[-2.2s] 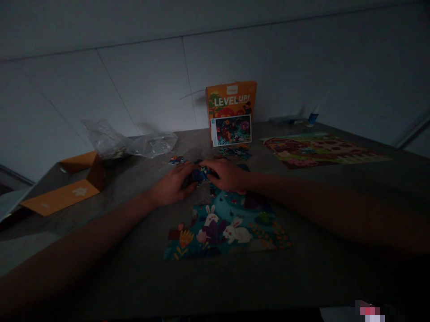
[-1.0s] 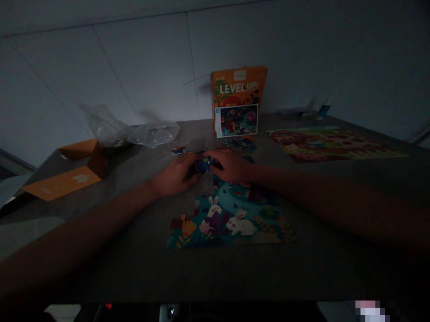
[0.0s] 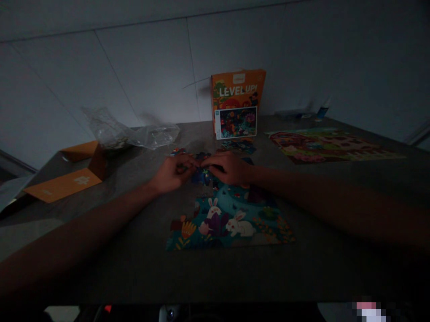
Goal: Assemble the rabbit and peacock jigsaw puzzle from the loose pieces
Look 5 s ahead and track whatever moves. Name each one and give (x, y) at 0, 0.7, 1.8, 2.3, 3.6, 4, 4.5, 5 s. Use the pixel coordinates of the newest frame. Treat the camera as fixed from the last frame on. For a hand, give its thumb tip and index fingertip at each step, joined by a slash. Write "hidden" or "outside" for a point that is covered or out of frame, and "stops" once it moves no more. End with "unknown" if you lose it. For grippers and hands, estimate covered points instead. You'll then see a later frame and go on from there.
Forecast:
left hand: (196, 169)/(198, 170) (200, 178)/(201, 178) (186, 157)/(184, 156) (195, 171)/(198, 160) (202, 177)/(209, 164) stops
right hand: (209, 169)/(200, 169) (206, 175)/(215, 180) (222, 155)/(222, 147) (220, 158)/(217, 148) (212, 171)/(196, 159) (211, 172)/(196, 158) (213, 173)/(197, 161) (211, 173)/(198, 163)

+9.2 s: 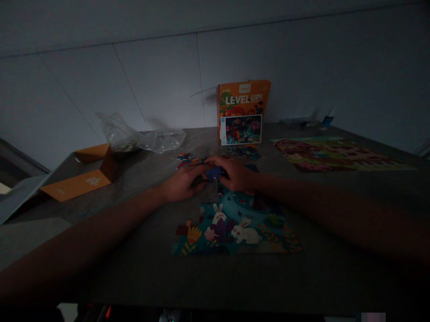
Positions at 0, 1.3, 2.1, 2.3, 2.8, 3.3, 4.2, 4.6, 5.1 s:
dark blue puzzle piece: (214, 173) (213, 188) hidden hidden hidden hidden hidden hidden hidden
left hand: (205, 182)/(215, 169) (209, 195)/(213, 192) (197, 171)/(196, 163) (197, 171)/(196, 163) (197, 171)/(196, 163) (197, 171)/(196, 162) (197, 172)/(197, 162) (197, 172)/(197, 162) (199, 173)/(203, 163)
right hand: (220, 177)/(202, 162) (214, 181)/(204, 172) (229, 159)/(238, 149) (231, 159)/(237, 153) (228, 160)/(225, 158) (225, 162)/(224, 160) (223, 162)/(224, 157) (221, 163)/(222, 155) (219, 165)/(218, 163)

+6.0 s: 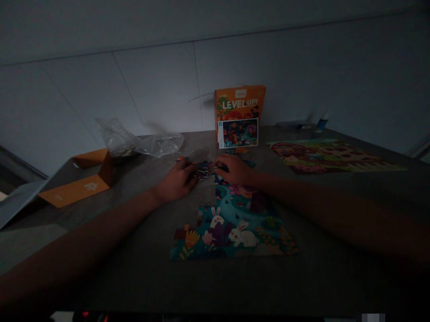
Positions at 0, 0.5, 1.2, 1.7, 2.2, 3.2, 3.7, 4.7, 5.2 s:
blue puzzle piece with white patch: (216, 170) (212, 182) (211, 184) (210, 192) (210, 194) (210, 196) (210, 198) (212, 198) hidden
left hand: (199, 177)/(202, 169) (204, 181)/(210, 173) (201, 179)/(201, 178) (204, 185)/(205, 186) (203, 186)/(200, 189) (204, 187)/(197, 194) (205, 192)/(197, 197) (209, 202)/(213, 197) (209, 208)/(221, 203)
right hand: (216, 169)/(212, 167) (206, 173)/(206, 167) (206, 178)/(203, 165) (205, 188)/(200, 173) (205, 191)/(201, 178) (205, 193)/(206, 187) (206, 196)/(206, 190) (207, 177)/(210, 181) (208, 181)/(209, 183)

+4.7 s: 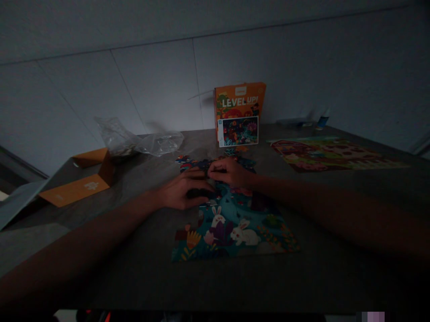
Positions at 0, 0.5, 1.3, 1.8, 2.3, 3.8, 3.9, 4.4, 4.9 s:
left hand: (209, 201)/(214, 196) (210, 206)/(221, 201) (210, 201)/(220, 201) (210, 205)/(211, 208) unknown
right hand: (208, 176)/(210, 179) (208, 179)/(210, 182) (210, 187)/(210, 189) (211, 201)/(211, 192) (209, 203)/(210, 192) stops

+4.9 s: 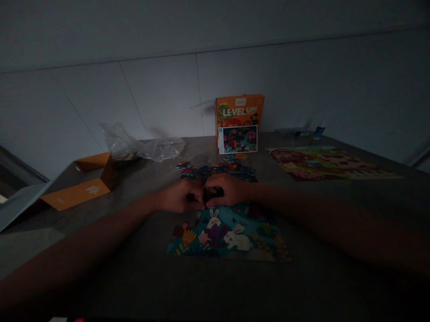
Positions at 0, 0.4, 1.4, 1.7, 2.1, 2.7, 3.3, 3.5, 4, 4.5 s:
left hand: (205, 208)/(200, 210) (205, 207)/(192, 214) (206, 198)/(199, 203) (205, 198)/(203, 202) (205, 198)/(203, 201) (205, 198)/(203, 201) (209, 206)/(206, 201) (210, 200)/(202, 201) (202, 194)/(203, 198) (201, 188)/(203, 191)
right hand: (206, 209)/(211, 198) (206, 211)/(208, 202) (209, 194)/(212, 196) (210, 195)/(214, 195) (210, 195)/(213, 196) (210, 195)/(214, 196) (210, 193)/(210, 195) (209, 195)/(209, 193) (218, 182)/(213, 183) (221, 187)/(216, 191)

